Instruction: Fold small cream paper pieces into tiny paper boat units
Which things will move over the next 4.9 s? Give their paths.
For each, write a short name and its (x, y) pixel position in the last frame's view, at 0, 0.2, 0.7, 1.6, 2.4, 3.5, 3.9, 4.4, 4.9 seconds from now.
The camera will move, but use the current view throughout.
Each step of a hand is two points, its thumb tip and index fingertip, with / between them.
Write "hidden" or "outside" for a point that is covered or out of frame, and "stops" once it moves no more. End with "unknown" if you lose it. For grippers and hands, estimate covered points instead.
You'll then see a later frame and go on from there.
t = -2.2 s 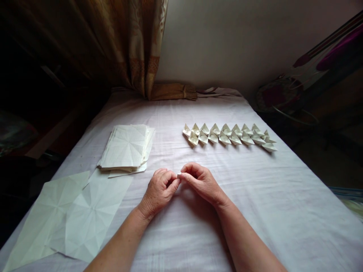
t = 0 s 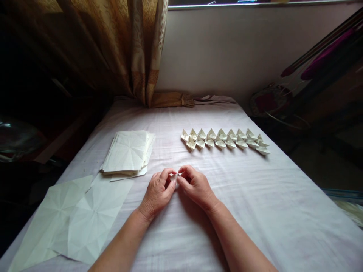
small folded cream paper boat: (176, 176) (175, 180) (172, 184) (172, 189) (171, 189) (173, 188) (173, 186) (169, 189) (172, 185)
left hand: (173, 182)/(175, 176) (173, 185)/(174, 183) (171, 195)/(174, 189) (171, 206)/(177, 196) (169, 206)/(173, 198) (166, 206)/(174, 196) (164, 206)/(170, 195) stops
right hand: (179, 177)/(179, 176) (178, 180)/(177, 182) (175, 185)/(175, 186) (179, 193)/(174, 187) (172, 197)/(170, 181) (176, 208)/(174, 187) (175, 212)/(171, 193) (172, 202)/(171, 186) (170, 205)/(169, 186)

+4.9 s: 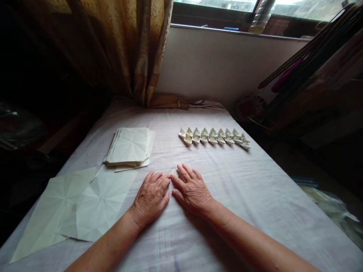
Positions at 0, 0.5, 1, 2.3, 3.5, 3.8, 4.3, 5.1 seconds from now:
small folded cream paper boat: (173, 174) (172, 177) (174, 176) (179, 180) (182, 182) (180, 183) (179, 184) (184, 173)
left hand: (166, 191)/(172, 182) (167, 190)/(172, 179) (170, 188)/(175, 179) (177, 185)/(178, 180) (181, 184)/(180, 185) (179, 184)/(179, 187) (177, 183)/(177, 186) (162, 175)/(164, 179)
right hand: (172, 190)/(170, 176) (172, 188)/(173, 171) (174, 185)/(175, 170) (183, 182)/(182, 183) (184, 183)/(182, 186) (184, 184)/(181, 188) (183, 184)/(181, 187) (193, 175)/(192, 178)

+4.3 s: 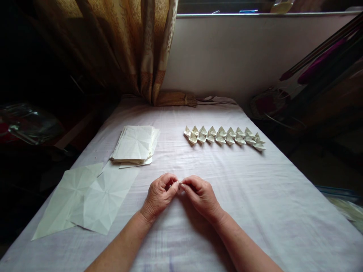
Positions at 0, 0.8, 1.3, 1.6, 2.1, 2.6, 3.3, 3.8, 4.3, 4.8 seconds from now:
small folded cream paper boat: (180, 184) (186, 173) (181, 181) (182, 181) (180, 182) (180, 182) (180, 182) (176, 181) stops
left hand: (177, 182)/(178, 186) (163, 174)/(165, 178) (177, 185)/(180, 185) (179, 185)/(179, 188) (179, 183)/(177, 186) (177, 180)/(176, 183) (177, 179)/(176, 181) (176, 181)/(173, 181) (175, 179)/(174, 180) (171, 178)/(173, 179)
right hand: (183, 184)/(181, 188) (195, 176)/(194, 178) (191, 180)/(188, 182) (188, 184)/(182, 176) (184, 182)/(184, 185) (184, 179)/(183, 184) (184, 177)/(184, 179) (184, 177)/(182, 178) (181, 181)/(182, 180) (178, 177)/(182, 179)

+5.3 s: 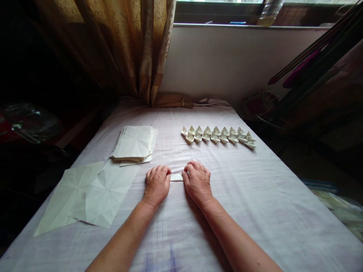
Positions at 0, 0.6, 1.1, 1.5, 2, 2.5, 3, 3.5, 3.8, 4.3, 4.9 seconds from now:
left hand: (168, 175)/(170, 175) (165, 174)/(169, 174) (168, 176)/(172, 175) (173, 183)/(177, 180) (175, 181)/(175, 184) (174, 183)/(176, 180) (171, 180)/(171, 173) (174, 183)/(174, 185) (172, 182)/(172, 185) (173, 178)/(173, 174) (170, 175)/(171, 172)
right hand: (185, 172)/(185, 172) (186, 175)/(188, 174) (186, 177)/(184, 174) (186, 181)/(184, 178) (188, 181)/(185, 176) (189, 181)/(187, 182) (184, 180)/(180, 179) (185, 181)/(185, 187) (186, 181)/(186, 186) (185, 176)/(184, 177) (182, 187)/(185, 191)

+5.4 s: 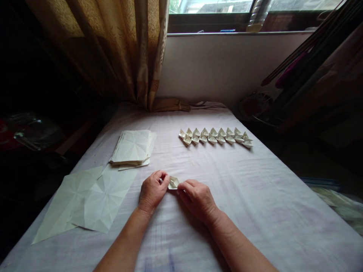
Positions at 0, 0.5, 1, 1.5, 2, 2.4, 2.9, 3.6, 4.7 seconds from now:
small folded cream paper boat: (173, 183) (214, 151) (242, 142) stops
left hand: (166, 176)/(167, 179) (164, 173)/(164, 172) (166, 176)/(166, 176) stops
right hand: (181, 187)/(180, 192) (221, 159)/(218, 158) (246, 148)/(245, 147) (244, 147)/(243, 146) (245, 148)/(244, 145) (247, 148)/(246, 147) (246, 147)/(245, 144) (248, 152)/(247, 151) (244, 148)/(242, 146)

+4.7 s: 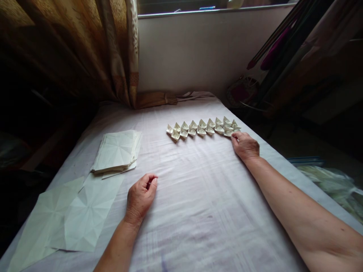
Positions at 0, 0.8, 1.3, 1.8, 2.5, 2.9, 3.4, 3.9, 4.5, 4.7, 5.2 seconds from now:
creased cream paper sheet: (116, 150) (116, 150) (116, 150) (116, 150) (116, 150) (116, 150) (114, 149) (115, 150) (159, 159) (162, 161) (169, 174)
left hand: (154, 179)/(157, 179) (154, 180)/(156, 180) (155, 180)/(156, 179) (152, 177)/(154, 178) (128, 168)/(124, 160) (127, 166)/(123, 156) (128, 164)/(124, 156) (121, 163)/(124, 161) (152, 177)/(154, 179) (155, 182)/(154, 169) (151, 191)/(161, 186)
right hand: (233, 137)/(231, 135) (233, 137)/(231, 136) (232, 139)/(234, 135) (208, 151)/(205, 150) (176, 161)/(174, 162) (176, 161)/(174, 163) (176, 161)/(174, 162) (175, 161)/(174, 162) (166, 175)/(159, 173) (171, 175)/(165, 178) (191, 183)/(186, 186)

